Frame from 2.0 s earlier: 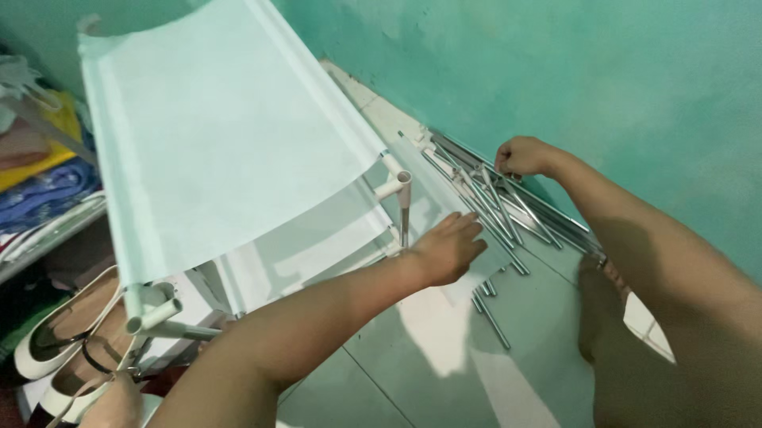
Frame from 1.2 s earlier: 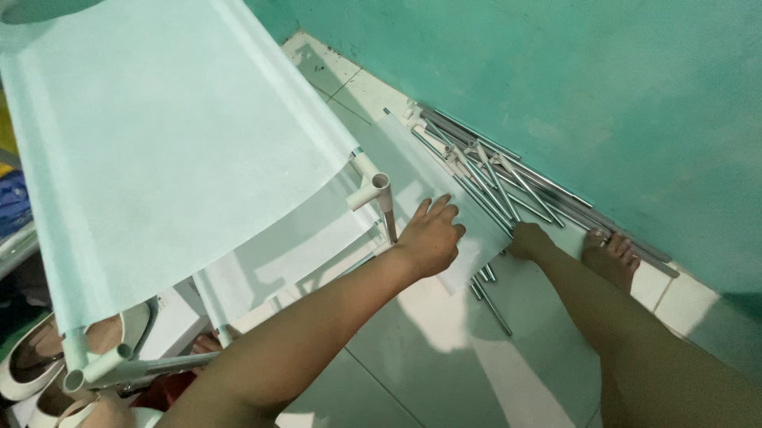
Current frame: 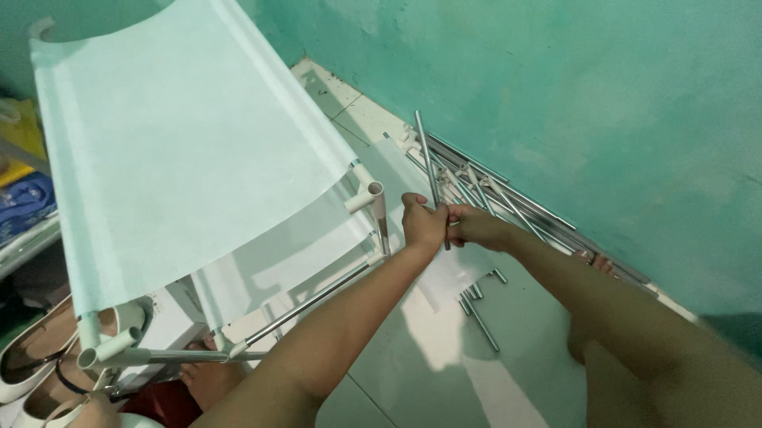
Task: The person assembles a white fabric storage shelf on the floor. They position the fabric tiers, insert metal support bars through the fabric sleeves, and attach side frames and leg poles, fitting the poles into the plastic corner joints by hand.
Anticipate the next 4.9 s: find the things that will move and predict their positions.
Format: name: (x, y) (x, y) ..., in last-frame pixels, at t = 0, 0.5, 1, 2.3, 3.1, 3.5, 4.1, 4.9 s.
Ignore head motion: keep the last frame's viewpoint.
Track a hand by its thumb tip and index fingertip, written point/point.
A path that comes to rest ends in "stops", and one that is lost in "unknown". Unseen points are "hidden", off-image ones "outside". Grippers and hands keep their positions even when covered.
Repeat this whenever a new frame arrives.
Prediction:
short metal rod: (432, 180) (428, 170) (437, 168) (446, 174) (423, 185) (422, 186) (423, 189) (426, 196)
metal rod with plastic joint: hidden hidden hidden hidden hidden hidden (526, 263) (461, 229)
left hand: (442, 207)/(425, 201) (443, 190)/(436, 199) (452, 188)/(444, 197) (461, 188)/(455, 198) (439, 197)/(434, 208) (438, 198)/(434, 209) (436, 201)/(434, 211) (439, 205)/(436, 211)
right hand: (445, 238)/(440, 232) (487, 281)/(490, 284) (464, 280)/(476, 280) (512, 231)/(522, 226) (467, 288)/(484, 290) (469, 288)/(470, 279) (582, 286)/(581, 290) (484, 248)/(484, 244)

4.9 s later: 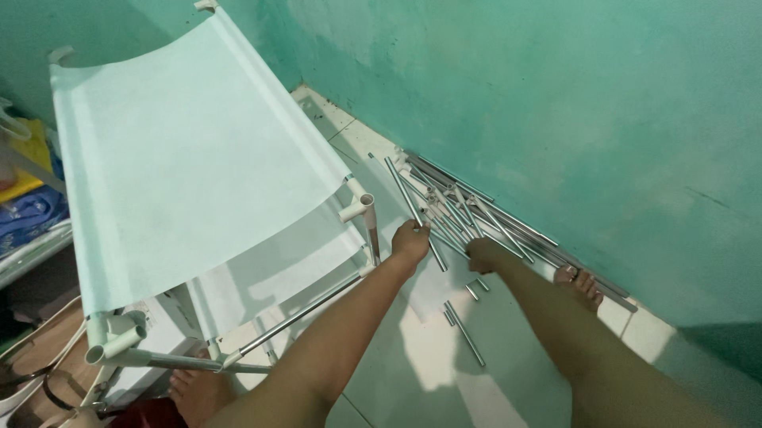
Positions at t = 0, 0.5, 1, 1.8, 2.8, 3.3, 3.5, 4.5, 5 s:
white fabric shelf: (196, 176) (196, 176) (196, 176) (196, 176) (196, 176) (196, 176) (196, 176) (196, 176) (241, 141)
short metal rod: (416, 214) (410, 238) (409, 241) (407, 242) (463, 222) (457, 111) (260, 95) (217, 110) (217, 110)
short metal rod: hidden hidden hidden (449, 252) (469, 181) outside outside (334, 157) (327, 149)
metal rod with plastic joint: (450, 245) (426, 276) stops
left hand: (428, 223)/(425, 229) (424, 245)/(418, 248) (422, 250)/(415, 254) (420, 252)/(415, 254) (470, 236)/(472, 235) (475, 135)/(455, 100) (271, 109)/(254, 82) (145, 183)/(118, 165) (168, 134)/(179, 124)
right hand: (472, 266)/(472, 262) (465, 254)/(466, 257) (465, 257)/(454, 242) (467, 267)/(448, 250) (467, 227)/(474, 228) (407, 71)/(407, 71) (343, 70)/(337, 44) (271, 206)/(264, 211) (266, 183)/(263, 176)

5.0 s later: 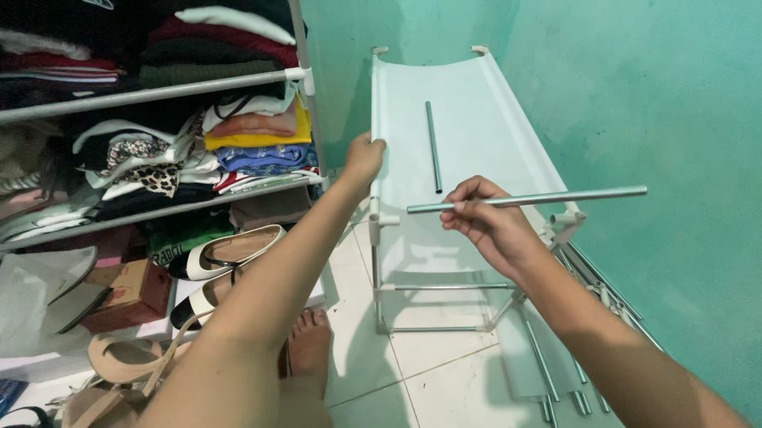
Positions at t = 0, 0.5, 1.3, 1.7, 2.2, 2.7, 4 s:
white fabric shelf: (452, 166) (459, 150) (462, 145) (463, 145) (462, 146) (466, 148) (450, 150)
short metal rod: (526, 200) (493, 218) (507, 206) (501, 204) (494, 209) (488, 207) (464, 202)
left hand: (385, 141)/(394, 136) (368, 150)/(385, 167) (397, 178)/(410, 198) (394, 177)/(402, 197) (390, 177)/(394, 194) (389, 178)/(393, 196) (522, 207)/(516, 183)
right hand: (460, 206)/(460, 200) (457, 216)/(457, 208) (470, 201)/(467, 198) (466, 202)/(463, 199) (458, 207)/(454, 199) (441, 205)/(436, 199) (560, 180)/(558, 165)

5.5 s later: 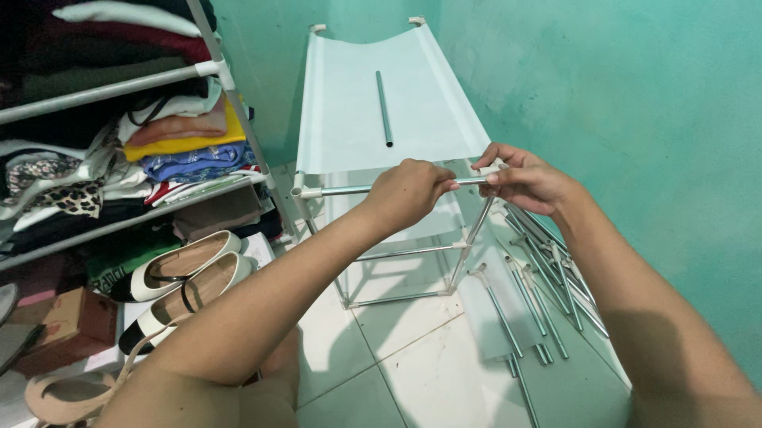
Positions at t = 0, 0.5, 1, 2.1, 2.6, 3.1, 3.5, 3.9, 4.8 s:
left hand: (458, 185)/(454, 184) (465, 185)/(452, 184) (498, 181)/(481, 177) (500, 184)/(476, 189) (481, 190)/(477, 183) (487, 192)/(478, 187) (485, 190)/(474, 185) (480, 190)/(469, 187) (471, 187)/(456, 191)
right hand: (491, 178)/(482, 166) (505, 135)/(490, 139) (491, 144)/(488, 150) (491, 121)/(492, 130) (493, 133)/(491, 142) (498, 133)/(493, 144) (495, 151)/(487, 152) (503, 175)/(490, 168) (499, 177)/(503, 169)

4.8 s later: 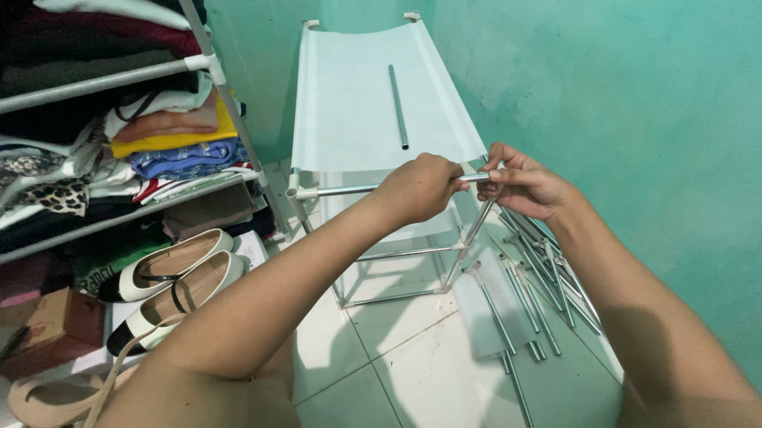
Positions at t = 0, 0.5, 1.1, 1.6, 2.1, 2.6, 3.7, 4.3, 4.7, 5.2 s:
left hand: (466, 185)/(450, 188) (464, 186)/(451, 190) (460, 184)/(449, 188) (464, 186)/(451, 191) (467, 186)/(457, 190) (463, 186)/(456, 187) (459, 186)/(451, 188) (462, 190)/(455, 192) (464, 189)/(454, 192) (316, 115)/(321, 99)

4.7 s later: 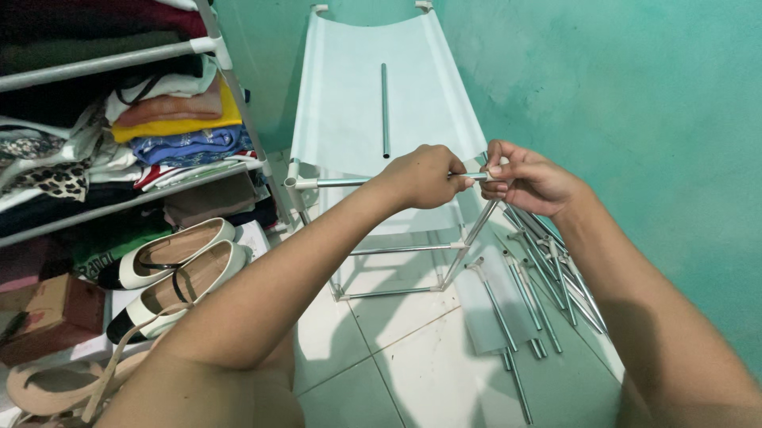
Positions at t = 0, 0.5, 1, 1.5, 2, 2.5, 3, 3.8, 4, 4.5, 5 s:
short metal rod: (400, 180) (417, 183) (417, 181) (415, 183) (412, 183) stops
left hand: (471, 184)/(460, 186) (323, 103)/(328, 87) (305, 113)/(316, 112) (293, 108)/(316, 105) (291, 108)/(316, 104) (316, 105)/(303, 90) (462, 174)/(456, 157) (506, 182)/(496, 170) (505, 183)/(496, 165) (502, 188)/(486, 172) (506, 188)/(490, 174)
right hand: (495, 172)/(496, 164) (510, 170)/(516, 165) (508, 172)/(513, 166) (497, 174)/(504, 168) (495, 174)/(503, 169) (493, 173)/(492, 166) (496, 135)/(486, 140) (490, 122)/(487, 130) (491, 121)/(490, 132) (480, 123)/(477, 135) (487, 128)/(482, 136)

